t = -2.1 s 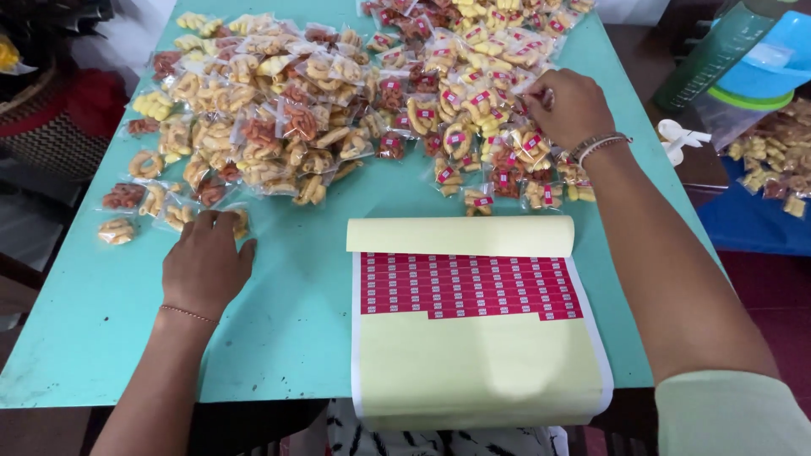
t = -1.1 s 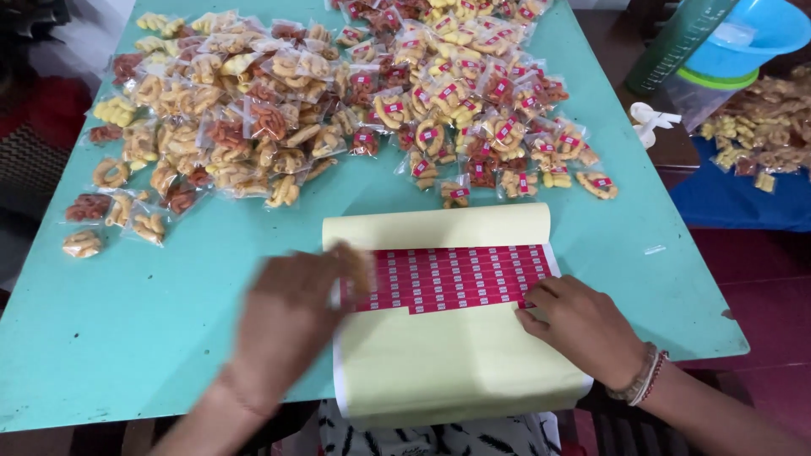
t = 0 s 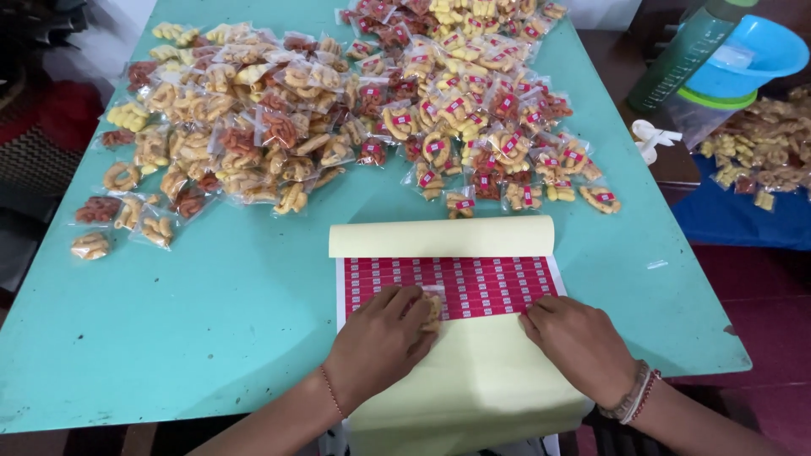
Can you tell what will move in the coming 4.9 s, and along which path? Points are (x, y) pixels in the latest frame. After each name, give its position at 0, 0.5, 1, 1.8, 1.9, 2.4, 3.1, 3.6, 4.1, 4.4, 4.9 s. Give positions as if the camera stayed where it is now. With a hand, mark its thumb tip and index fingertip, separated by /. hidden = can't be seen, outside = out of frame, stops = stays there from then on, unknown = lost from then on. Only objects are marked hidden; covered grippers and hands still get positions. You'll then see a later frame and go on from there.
clear packet of tan curled snacks: (431, 310) (431, 303) (439, 309) (444, 307) (444, 307) (443, 309) (444, 306) (444, 304) (448, 307) (454, 309) (468, 324)
small red label sticker: hidden hidden hidden hidden hidden hidden hidden (543, 308) (534, 314) (516, 316) (488, 320)
left hand: (431, 330)/(426, 308) (433, 325)/(438, 294) (437, 346)/(433, 306) (430, 352)/(439, 305) (432, 351)/(439, 305) (428, 351)/(438, 306) (431, 355)/(439, 306) (430, 350)/(437, 306) (437, 361)/(452, 316) (440, 350)/(463, 316) (444, 372)/(472, 332)
right hand: (522, 322)/(542, 335) (526, 321)/(549, 338) (526, 327)/(538, 326) (531, 321)/(540, 332) (528, 316)/(541, 330) (540, 311)/(533, 322) (529, 320)/(540, 328) (540, 317)/(550, 324) (535, 305)/(539, 299) (519, 315)/(514, 306) (493, 322)/(496, 318)

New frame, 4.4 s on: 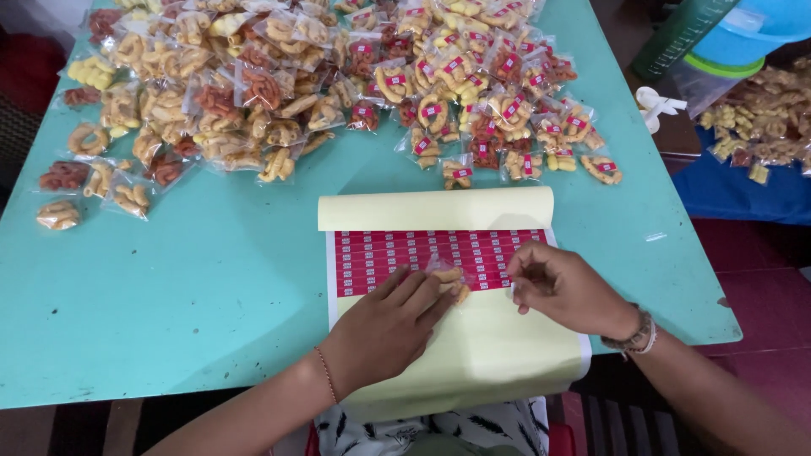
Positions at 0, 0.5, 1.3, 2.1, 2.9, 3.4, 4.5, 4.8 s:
clear packet of tan curled snacks: (450, 282) (464, 297) (470, 301) stops
small red label sticker: (513, 289) (485, 293) (477, 293) (476, 296) stops
left hand: (435, 323)/(459, 289) (439, 345)/(468, 305) (437, 357)/(470, 315) stops
right hand: (515, 288)/(511, 279) (489, 295)/(493, 291) (484, 302)/(487, 306) (479, 314)/(487, 317) (481, 312)/(484, 314) (480, 313)/(484, 310) (484, 325)/(486, 315) (484, 326)/(482, 311)

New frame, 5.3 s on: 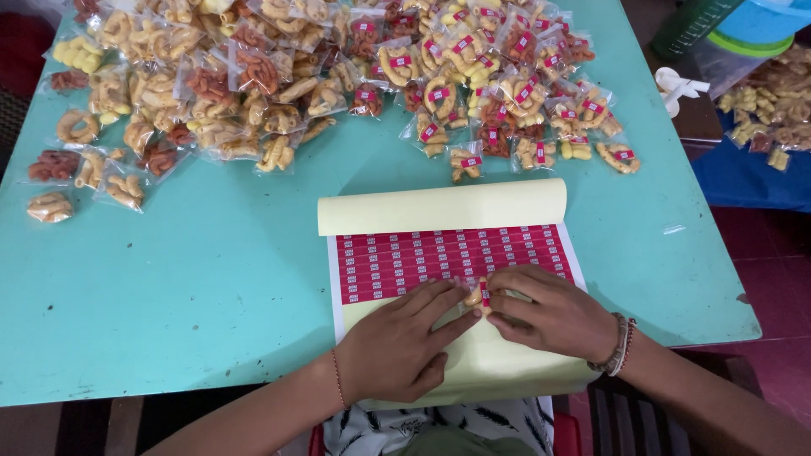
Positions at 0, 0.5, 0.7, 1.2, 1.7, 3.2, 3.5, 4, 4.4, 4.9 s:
clear packet of tan curled snacks: (480, 296) (481, 296) (480, 296) (480, 296) (478, 297) (483, 304) (481, 303) (475, 295) (522, 240) (571, 60)
left hand: (444, 354)/(475, 313) (443, 355)/(477, 315) (444, 354)/(476, 314) (444, 355)/(478, 315) (444, 355)/(476, 315) (452, 357)/(444, 331) (412, 343)/(422, 315) (262, 217)/(266, 211) (151, 204)/(137, 180) (127, 181)/(127, 157)
right hand: (489, 316)/(495, 307) (487, 312)/(493, 307) (490, 319)/(494, 306) (493, 320)/(495, 309) (492, 317)/(488, 301) (496, 327)/(478, 308) (496, 327)/(487, 312) (488, 319)/(478, 299) (520, 263)/(523, 242) (571, 73)/(574, 56)

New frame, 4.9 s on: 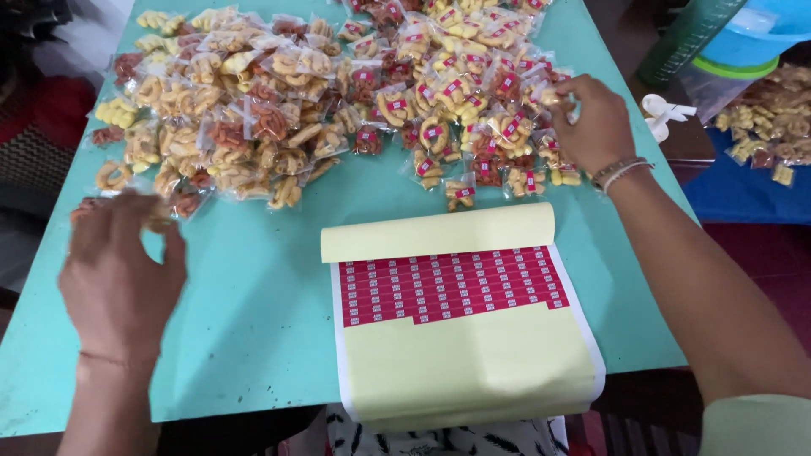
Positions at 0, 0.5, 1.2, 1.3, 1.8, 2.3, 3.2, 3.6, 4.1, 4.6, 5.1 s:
clear packet of tan curled snacks: (157, 218) (440, 300) (439, 298) (439, 297) (435, 302) (434, 323) (455, 308) stops
left hand: (156, 222)/(157, 202) (430, 330)/(442, 309) (429, 332)/(444, 306) (428, 333)/(444, 307) (434, 340)/(438, 310) (431, 345)/(424, 330) (431, 346)/(432, 326) (430, 358)/(448, 310) (429, 359)/(446, 316) stops
right hand: (555, 107)/(557, 92) (549, 236)/(544, 232) (551, 317)/(571, 320) (549, 316)/(569, 318) (551, 312)/(574, 321) (552, 312)/(577, 325) (551, 312)/(578, 323) (556, 310)/(568, 313) (553, 315)/(564, 318) (552, 307)/(571, 318) (557, 311)/(570, 315)

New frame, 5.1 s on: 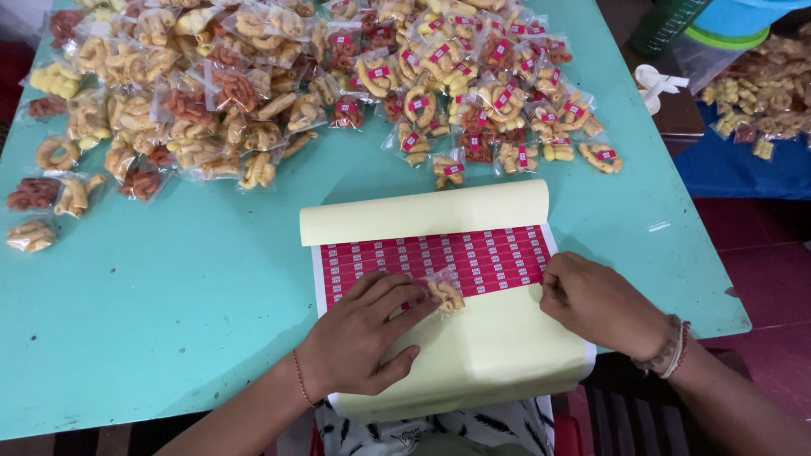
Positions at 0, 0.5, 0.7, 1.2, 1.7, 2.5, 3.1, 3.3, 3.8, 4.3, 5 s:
small red label sticker: hidden (551, 281) (543, 271) (457, 291) (451, 300) stops
left hand: (416, 348)/(436, 304) (417, 354)/(438, 302) (422, 361)/(441, 307) (410, 359)/(429, 310) (421, 370)/(443, 314) (418, 369)/(441, 315) (416, 366)/(438, 319) stops
right hand: (545, 292)/(559, 296) (550, 288)/(566, 291) (550, 284)/(553, 281) (466, 300)/(471, 298) (460, 305)/(459, 304) (455, 318)/(454, 307) stops

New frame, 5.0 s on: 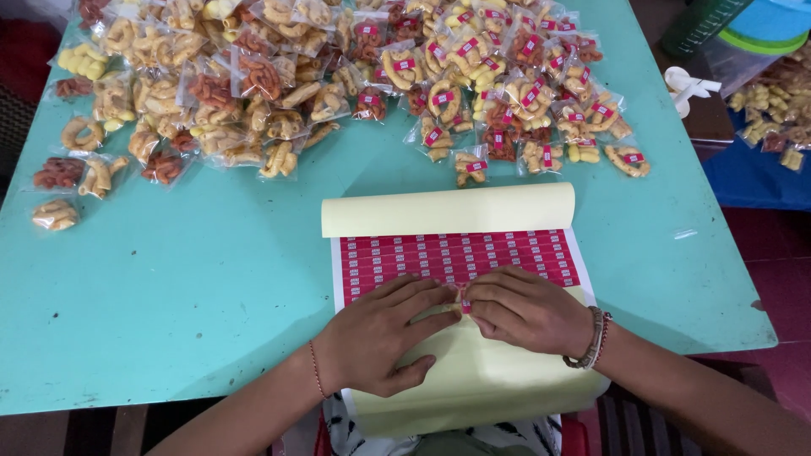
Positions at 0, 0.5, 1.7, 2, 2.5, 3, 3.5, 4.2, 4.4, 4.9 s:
left hand: (434, 358)/(457, 317) (436, 357)/(457, 316) (434, 349)/(458, 315) (433, 347)/(457, 313) (430, 345)/(457, 317) (426, 343)/(459, 320) (426, 346)/(461, 321) (423, 346)/(458, 321) (426, 346)/(458, 319) (434, 349)/(448, 310)
right hand: (472, 313)/(471, 308) (472, 312)/(474, 309) (482, 329)/(469, 308) (487, 335)/(472, 312) (485, 348)/(470, 314) (487, 351)/(475, 314) (487, 351)/(481, 319) (484, 348)/(486, 314) (497, 321)/(493, 296) (483, 316)/(474, 299)

